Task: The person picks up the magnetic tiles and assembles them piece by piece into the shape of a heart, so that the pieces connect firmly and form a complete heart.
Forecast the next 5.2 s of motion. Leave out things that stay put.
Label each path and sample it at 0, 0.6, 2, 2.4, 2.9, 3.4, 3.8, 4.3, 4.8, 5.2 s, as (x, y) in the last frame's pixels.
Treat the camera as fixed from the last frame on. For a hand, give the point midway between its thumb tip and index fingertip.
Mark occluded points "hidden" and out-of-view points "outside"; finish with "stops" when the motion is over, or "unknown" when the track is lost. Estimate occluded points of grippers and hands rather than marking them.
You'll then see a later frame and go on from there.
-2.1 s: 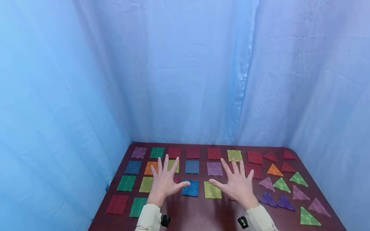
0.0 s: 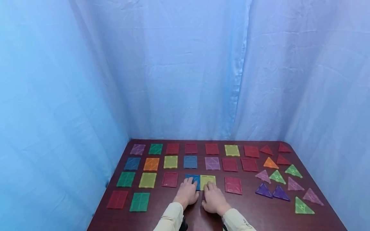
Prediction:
pale blue square tile: (190, 162) (190, 162) (191, 162) (192, 164) (192, 166) stops
purple square tile: (212, 163) (212, 163) (211, 163) (206, 164) (206, 166) stops
left hand: (200, 186) (201, 186) (196, 171) (196, 172) (197, 175) (196, 178) (195, 177) (196, 177) (189, 171) (178, 161)
right hand: (207, 192) (208, 191) (212, 170) (206, 171) (205, 175) (204, 182) stops

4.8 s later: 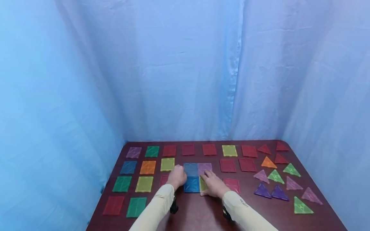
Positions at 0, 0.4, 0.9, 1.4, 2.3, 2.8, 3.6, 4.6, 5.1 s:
yellow square tile: (167, 164) (168, 161) (171, 160) (178, 158) (182, 164) stops
red square tile: (228, 165) (228, 165) (228, 165) (228, 165) (228, 165) (228, 165) (223, 162) (217, 161) (214, 162)
left hand: (187, 174) (175, 164) (177, 166) (183, 158) (187, 159) (187, 163) (186, 164) (187, 166) (186, 161)
right hand: (203, 183) (202, 183) (203, 183) (203, 183) (203, 183) (203, 183) (226, 161) (220, 164) (215, 162)

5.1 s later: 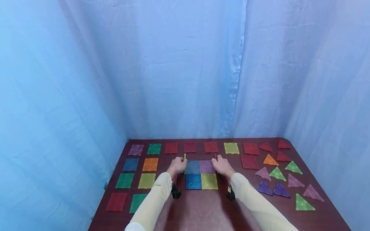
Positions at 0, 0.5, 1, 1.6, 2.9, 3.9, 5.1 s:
red square tile: hidden hidden (171, 180) (171, 180) (188, 138) (194, 156) (190, 157)
left hand: (188, 159) (188, 160) (178, 164) (175, 178) (190, 138) (194, 151) (188, 156)

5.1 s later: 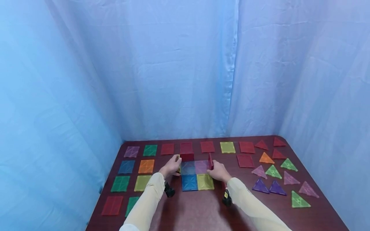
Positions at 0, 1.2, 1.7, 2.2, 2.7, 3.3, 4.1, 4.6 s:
purple square tile: (202, 167) (202, 167) (202, 167) (202, 167) (202, 167) (202, 167) (210, 167) (210, 167)
yellow square tile: (179, 166) (178, 165) (178, 164) (178, 164) (178, 164) (179, 164) (188, 163) (188, 163)
red square tile: (211, 162) (209, 164) (209, 164) (209, 164) (209, 164) (209, 164) (219, 164) (219, 165)
red square tile: (187, 157) (187, 157) (187, 157) (187, 157) (187, 157) (187, 157) (195, 157) (196, 157)
red square tile: (224, 185) (228, 183) (224, 169) (208, 140) (199, 155) (201, 156) (210, 156) (210, 156)
left hand: (184, 156) (183, 156) (183, 157) (183, 157) (183, 157) (183, 158) (191, 159) (157, 161)
right hand: (212, 166) (231, 184) (230, 168) (213, 140) (204, 152) (206, 154) (219, 156) (219, 157)

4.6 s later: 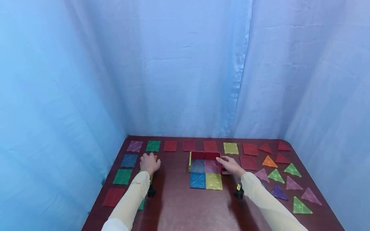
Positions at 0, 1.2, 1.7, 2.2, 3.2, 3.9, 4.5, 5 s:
red square tile: (221, 166) (221, 166) (221, 166) (220, 163) (216, 162) stops
orange square tile: (154, 158) (168, 153) (182, 177) (188, 176) (185, 174) stops
red square tile: (249, 164) (249, 164) (249, 164) (249, 164) (249, 164) (244, 162) (241, 160) (231, 161)
left hand: (160, 157) (173, 152) (188, 170) (193, 169) (190, 163) stops
right hand: (221, 157) (222, 157) (221, 157) (221, 157) (218, 155) (240, 152) (244, 161) (230, 159)

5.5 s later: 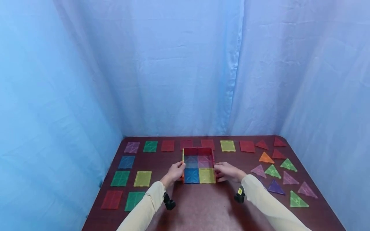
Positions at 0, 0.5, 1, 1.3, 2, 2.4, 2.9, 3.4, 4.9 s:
yellow square tile: (142, 179) (142, 179) (142, 179) (142, 179) (146, 179) (146, 179) (148, 174) (153, 173) (199, 178)
left hand: (187, 162) (188, 163) (189, 162) (189, 162) (150, 175) (151, 177) (153, 171) (156, 169) (201, 178)

